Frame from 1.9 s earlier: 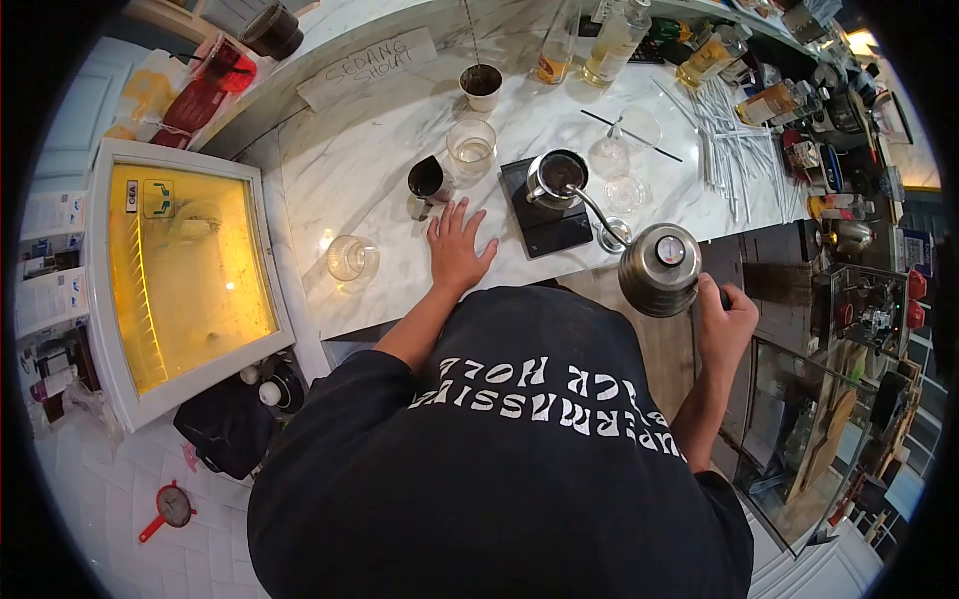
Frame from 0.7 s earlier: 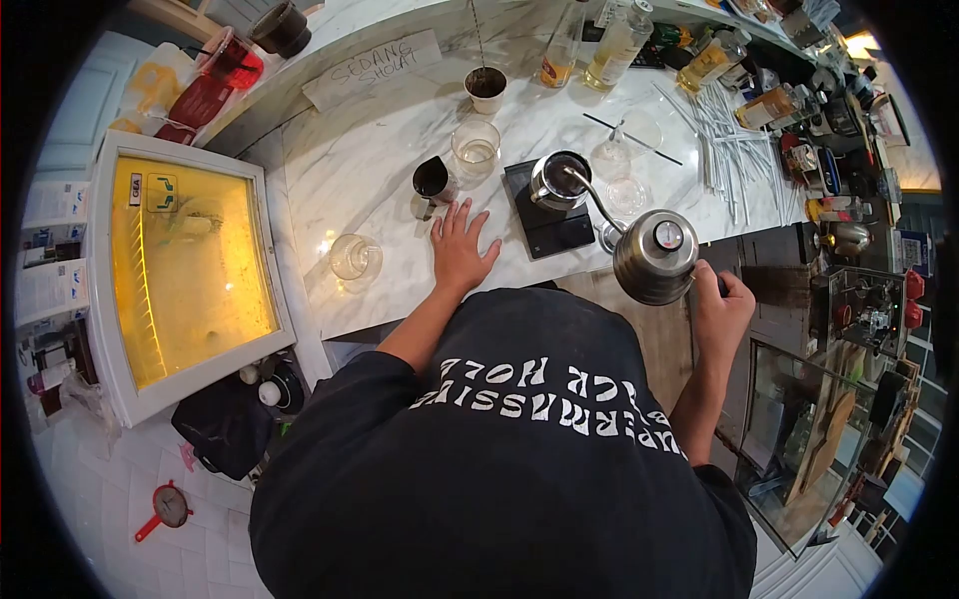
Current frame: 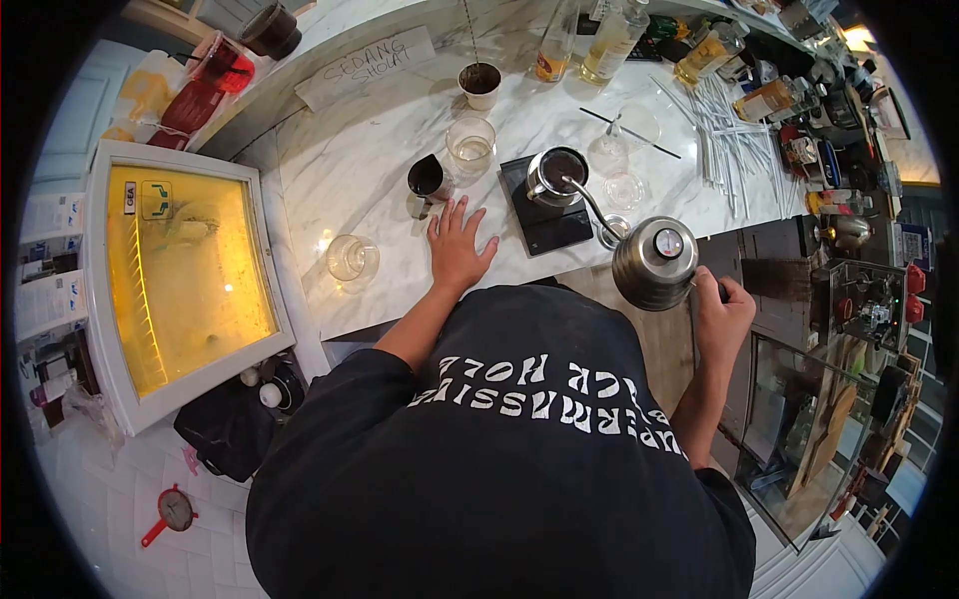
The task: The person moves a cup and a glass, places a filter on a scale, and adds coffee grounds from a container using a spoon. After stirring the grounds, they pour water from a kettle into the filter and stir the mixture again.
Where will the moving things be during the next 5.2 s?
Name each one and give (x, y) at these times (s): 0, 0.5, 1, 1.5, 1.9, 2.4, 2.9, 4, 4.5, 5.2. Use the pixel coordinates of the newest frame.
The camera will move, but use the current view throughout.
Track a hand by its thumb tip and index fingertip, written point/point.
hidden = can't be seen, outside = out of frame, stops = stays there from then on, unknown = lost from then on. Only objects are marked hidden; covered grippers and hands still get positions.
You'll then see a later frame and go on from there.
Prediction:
steel gooseneck kettle: (656, 262) (650, 251) (679, 244) (689, 209) (686, 206) (680, 193) (693, 186) stops
round metal filter lid: (613, 232) (613, 232) (613, 232) (613, 232) (613, 232) (613, 232) (612, 232) (565, 169) stops
left hand: (494, 241)/(482, 211) (494, 240)/(482, 212) (502, 254)/(488, 228) (539, 264)/(518, 242) (547, 272)/(521, 252) (551, 279)/(524, 260) (512, 295)/(486, 273) (487, 289)/(469, 267) stops
right hand: (702, 268)/(711, 303) (703, 262)/(706, 294) (729, 263)/(726, 290) (730, 229)/(727, 252) (726, 219)/(722, 243) (722, 213)/(718, 213) (609, 265)/(613, 228) (594, 179)/(584, 155) (577, 200)/(562, 160) (577, 196)/(566, 152)

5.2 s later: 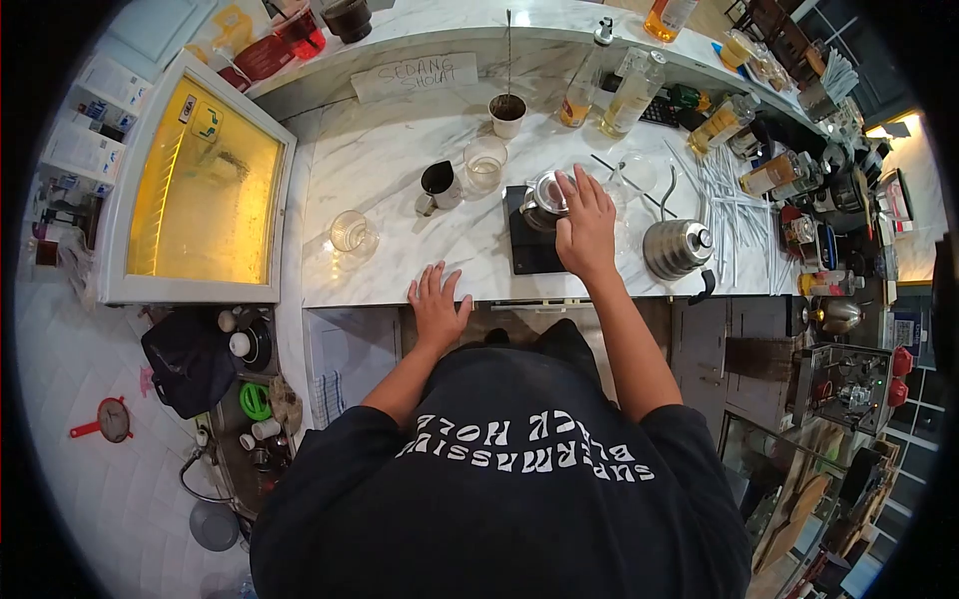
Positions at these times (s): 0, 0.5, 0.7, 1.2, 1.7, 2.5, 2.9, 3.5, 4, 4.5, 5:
glass syrup bottle with pour spout: (584, 84) (584, 84) (587, 75) (588, 84) (607, 77) (367, 373) (305, 418) (275, 469) (272, 483) stops
left hand: (467, 299)/(456, 271) (467, 290)/(452, 267) (465, 292)/(446, 273) (475, 315)/(454, 303) (456, 346)/(435, 336) (384, 460)/(372, 458) (364, 483)/(354, 484) (353, 505)/(345, 502) (362, 518)/(354, 513) (361, 519)/(352, 513) (367, 509)/(357, 501)
right hand: (564, 217)/(561, 175) (597, 93)/(619, 83) (580, 65)/(611, 60) (575, 73)/(595, 68) (627, 59)/(632, 44) (350, 393)/(336, 369) (298, 445)/(288, 429) (273, 497)/(264, 474) (273, 508)/(261, 488) (277, 504)/(256, 479) (310, 477)/(295, 447)

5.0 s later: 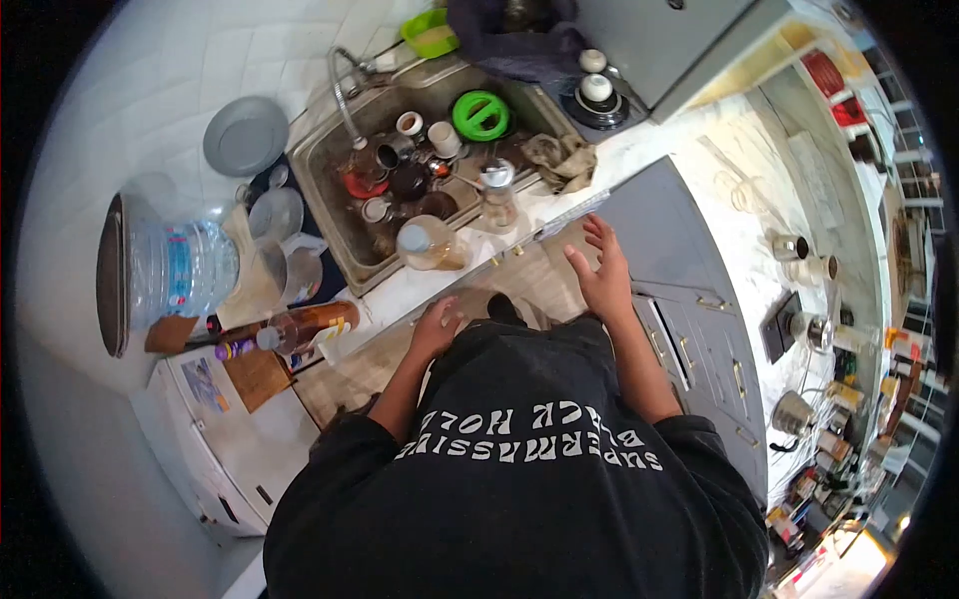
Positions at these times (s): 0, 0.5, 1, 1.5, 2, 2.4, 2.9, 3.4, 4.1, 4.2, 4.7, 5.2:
clear plastic cup: (829, 353) (829, 353) (829, 353) (829, 353) (829, 353) (830, 365) (836, 340) (839, 314) stops
clear plastic cup lid: (819, 365) (819, 365) (819, 365) (819, 365) (819, 365) (819, 365) (819, 365) (812, 368) (801, 372) (799, 371) (812, 332) (808, 333)
left hand: (462, 317)/(454, 298) (570, 301)/(566, 281) (679, 315)/(680, 298) (753, 299)/(757, 288) (764, 293)/(769, 284) (770, 307)/(776, 297) (767, 304)/(775, 292) stops
right hand: (564, 251)/(590, 215) (721, 323)/(726, 306) (757, 373)/(761, 364) (793, 366)/(798, 362) (821, 371)/(824, 373) (825, 360)/(836, 373) (833, 333)/(845, 341) (834, 309)/(851, 314) (780, 368)/(799, 366) (779, 366)/(798, 365) (798, 332)/(818, 324) (829, 350)/(847, 336)

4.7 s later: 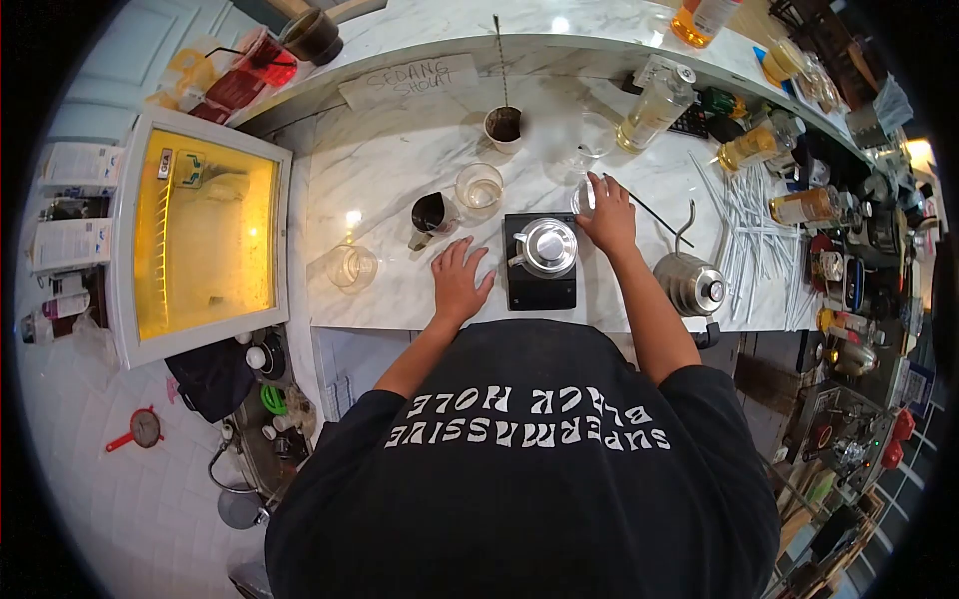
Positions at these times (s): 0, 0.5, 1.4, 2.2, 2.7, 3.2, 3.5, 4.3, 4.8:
round metal filter lid: (550, 244) (550, 244) (544, 246) (608, 273) (607, 272) (602, 265) stops
long twisted bar spoon: (502, 66) (502, 66) (502, 66) (502, 66) (502, 66) (502, 66) (507, 72) (576, 103) (614, 239)
right hand: (579, 218)/(591, 173) (554, 276)/(562, 215) (538, 274)/(534, 216) (599, 286)/(616, 258) (599, 280)/(617, 249) (534, 113)/(550, 87) (496, 97)/(507, 95) (575, 93)/(565, 100) (649, 247)/(625, 239)

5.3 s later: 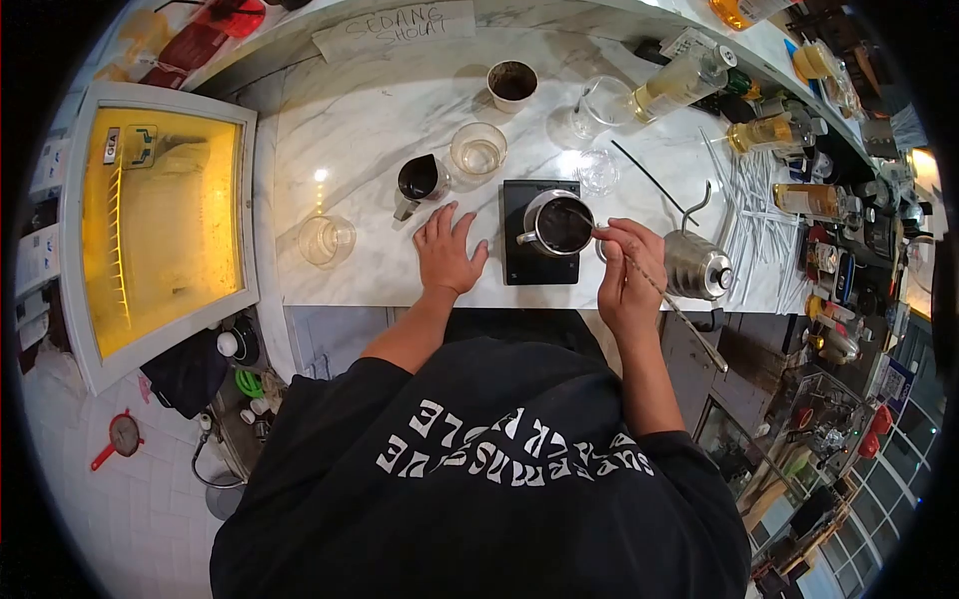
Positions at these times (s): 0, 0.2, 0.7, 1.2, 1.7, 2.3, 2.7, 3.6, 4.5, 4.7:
long twisted bar spoon: (644, 277) (641, 284) (624, 289) (617, 298) (624, 302) (621, 306) (625, 306) (619, 305) (629, 307) (613, 310)
right hand: (606, 240)/(599, 231) (609, 251)/(602, 243) (599, 255)/(592, 245) (596, 261)/(587, 249) (600, 263)/(596, 249) (599, 267)/(594, 257) (599, 266)/(593, 254) (593, 266)/(589, 253) (603, 268)/(598, 256) (589, 272)/(583, 259)

